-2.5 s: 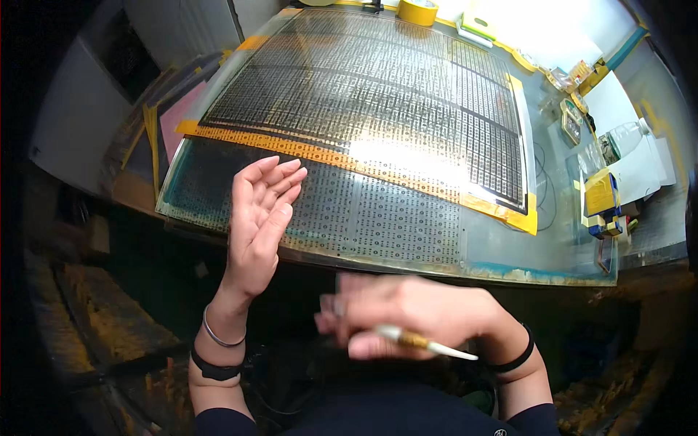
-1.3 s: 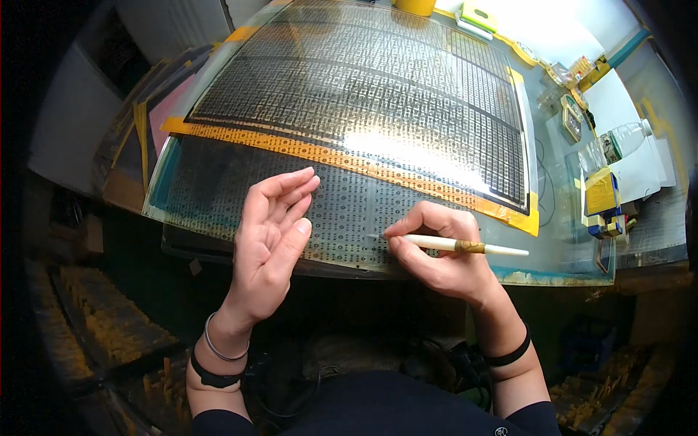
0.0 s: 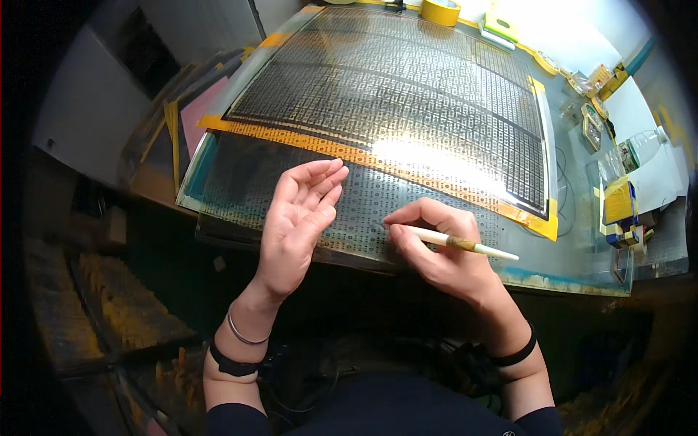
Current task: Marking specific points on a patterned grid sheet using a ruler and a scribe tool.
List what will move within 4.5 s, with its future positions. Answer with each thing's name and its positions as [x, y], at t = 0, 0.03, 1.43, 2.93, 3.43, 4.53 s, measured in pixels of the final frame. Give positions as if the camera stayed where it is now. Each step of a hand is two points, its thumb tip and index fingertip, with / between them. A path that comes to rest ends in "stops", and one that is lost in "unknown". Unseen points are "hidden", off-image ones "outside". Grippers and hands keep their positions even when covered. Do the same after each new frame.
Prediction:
white craft knife with tape band: [449, 241] [448, 241] [463, 307] [476, 237] [474, 240] [525, 264]
transparent patterned film sheet: [365, 142] [365, 142] [365, 142] [369, 159] [368, 159] [376, 164]
left hand: [327, 204]/[326, 159] [328, 205]/[327, 160] [331, 211]/[331, 161] [354, 262]/[368, 236] [354, 262]/[368, 236] [313, 241]/[324, 225]
right hand: [396, 231]/[391, 225] [395, 231]/[392, 224] [430, 294]/[426, 273] [429, 224]/[427, 215] [429, 228]/[425, 222] [486, 263]/[469, 256]

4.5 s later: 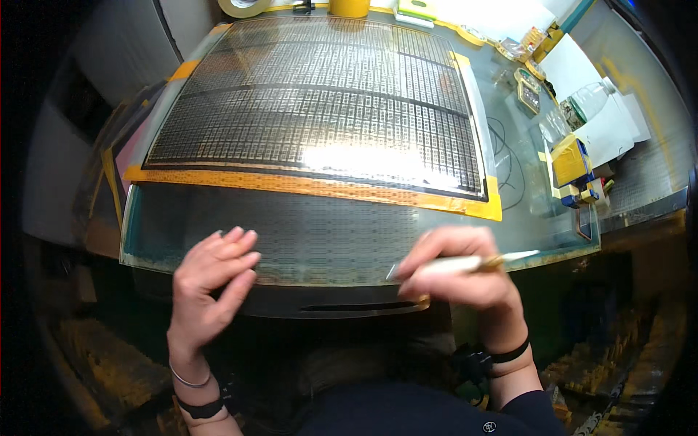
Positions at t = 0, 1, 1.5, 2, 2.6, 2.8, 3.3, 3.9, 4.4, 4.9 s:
white craft knife with tape band: [467, 264] [442, 266] [440, 258] [426, 262] [425, 382] [455, 354] [454, 286] [426, 229] [423, 239] [426, 243]
transparent patterned film sheet: [300, 174] [291, 172] [294, 185] [288, 190] [292, 170] [295, 163] [276, 172] [312, 174] stops
left hand: [241, 277]/[246, 258] [217, 272]/[222, 259] [215, 299]/[220, 286] [219, 295]/[224, 277] [252, 228]/[250, 193] [265, 233]/[259, 196] [181, 255]/[175, 223] [232, 286]/[233, 260] stops
right hand: [419, 272]/[400, 266] [404, 250]/[398, 235] [401, 246]/[399, 225] [392, 255]/[390, 230] [391, 394]/[382, 380] [417, 385]/[403, 374] [419, 275]/[377, 250] [369, 225]/[367, 217] [370, 238]/[366, 231] [372, 256]/[366, 252]

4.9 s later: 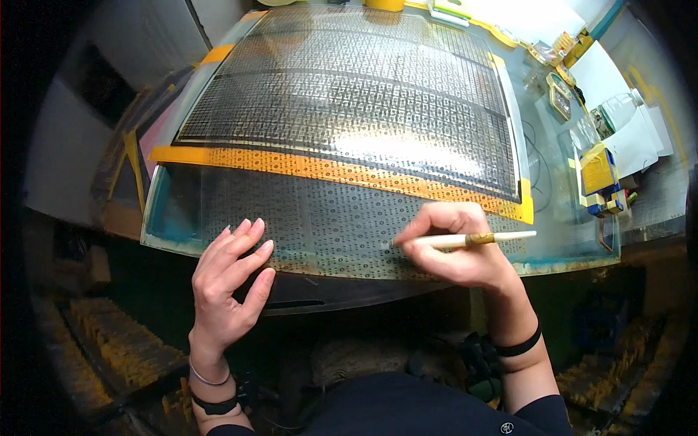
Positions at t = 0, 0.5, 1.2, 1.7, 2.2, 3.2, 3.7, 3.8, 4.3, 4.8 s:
white craft knife with tape band: [462, 240] [496, 209] [498, 299] [503, 221] [494, 228] [529, 245] [506, 245] [497, 240] [473, 277] [575, 284]
transparent patterned film sheet: [353, 166] [361, 167] [338, 165] [362, 159] [363, 161] [369, 171] [375, 145] [374, 137] [380, 130] [392, 116]
left hand: [266, 273]/[269, 245] [278, 265]/[282, 236] [213, 245]/[216, 218] [259, 262]/[266, 227] [263, 258]/[269, 224] [224, 273]/[225, 250] [241, 222]/[242, 184] [245, 211]/[245, 173] [246, 195]/[245, 161] [229, 221]/[214, 209]
right hand: [410, 249]/[404, 245] [460, 168]/[455, 151] [465, 294]/[428, 288] [478, 187]/[470, 169] [467, 194]/[461, 177] [500, 212]/[486, 209] [474, 217]/[471, 204] [470, 214]/[468, 200] [427, 276]/[424, 262] [560, 264]/[531, 247]

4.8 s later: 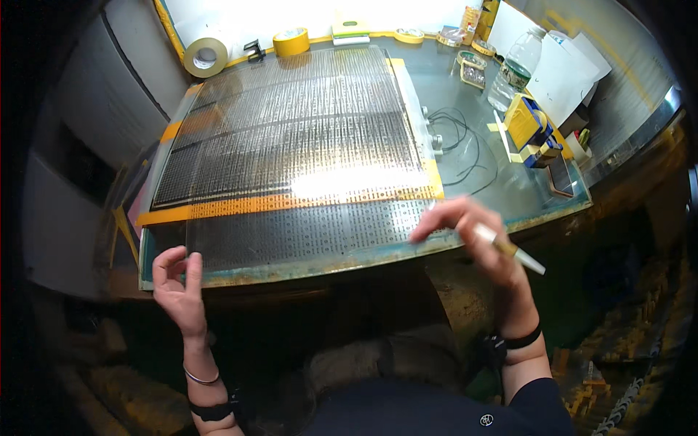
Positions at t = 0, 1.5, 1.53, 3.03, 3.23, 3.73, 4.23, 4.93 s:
white craft knife with tape band: [493, 239] [431, 297] [427, 303] [519, 199] [521, 202] [525, 197] [525, 197] [513, 196]
transparent patterned film sheet: [305, 147] [276, 170] [276, 173] [240, 146] [248, 150] [253, 155] [270, 160] [291, 187]
left hand: [198, 256]/[186, 249] [340, 320]/[351, 303] [339, 317]/[353, 301] [142, 301]/[144, 282] [141, 302]/[143, 284] [142, 301]/[144, 283] [153, 295]/[157, 276] [255, 267]/[238, 237]
right hand: [459, 223]/[427, 217] [405, 279]/[385, 272] [389, 301]/[365, 298] [494, 164]/[483, 158] [496, 170]/[487, 163] [499, 169]/[493, 163] [494, 173]/[491, 161] [478, 187]/[481, 165]

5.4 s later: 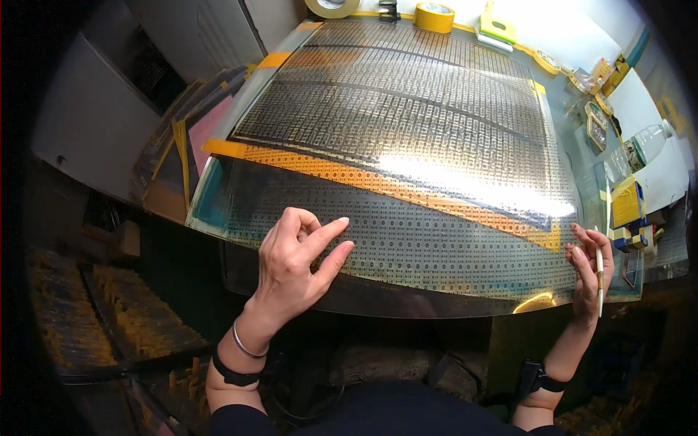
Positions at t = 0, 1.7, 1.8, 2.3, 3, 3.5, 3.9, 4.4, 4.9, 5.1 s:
white craft knife with tape band: [600, 275] [478, 266] [478, 264] [479, 263] [480, 264] [478, 265] [474, 267] [473, 267] [519, 246] [513, 231]
transparent patterned film sheet: [404, 177] [423, 196] stops
left hand: [345, 246]/[341, 224] [330, 306]/[325, 270] stops
right hand: [577, 249]/[585, 230] [430, 255]/[429, 247] [431, 252]/[431, 245] [430, 251]/[430, 244] [432, 255]/[429, 248] [430, 257]/[427, 250] [427, 257]/[425, 249] [424, 257]/[422, 249] [469, 219]/[454, 222] [490, 192]/[494, 175]

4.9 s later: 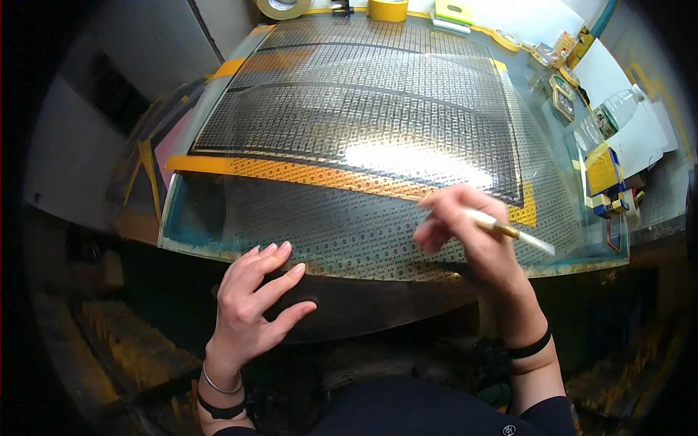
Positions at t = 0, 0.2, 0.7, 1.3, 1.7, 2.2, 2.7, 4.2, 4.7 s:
white craft knife with tape band: [493, 225] [486, 210] [480, 328] [566, 254] [545, 270] [591, 250] [580, 241] [575, 244] [567, 263]
transparent patterned film sheet: [384, 183] [387, 180] [382, 183] [367, 183] [373, 169] [376, 177] [435, 179] [415, 181] [393, 156]
left hand: [308, 307]/[298, 269] [293, 279]/[285, 234] [244, 260]/[235, 208] [282, 307]/[267, 250] [265, 260]/[268, 218] [222, 238]/[213, 204] [394, 358]/[409, 329] [313, 325]/[314, 289] [307, 276]/[302, 234]
right hand: [436, 203]/[421, 208] [457, 173]/[459, 155] [430, 344]/[400, 341] [550, 209]/[528, 210] [522, 227]/[504, 220] [584, 210]/[567, 201] [570, 204]/[555, 196] [562, 207]/[550, 200] [539, 236]/[519, 222]

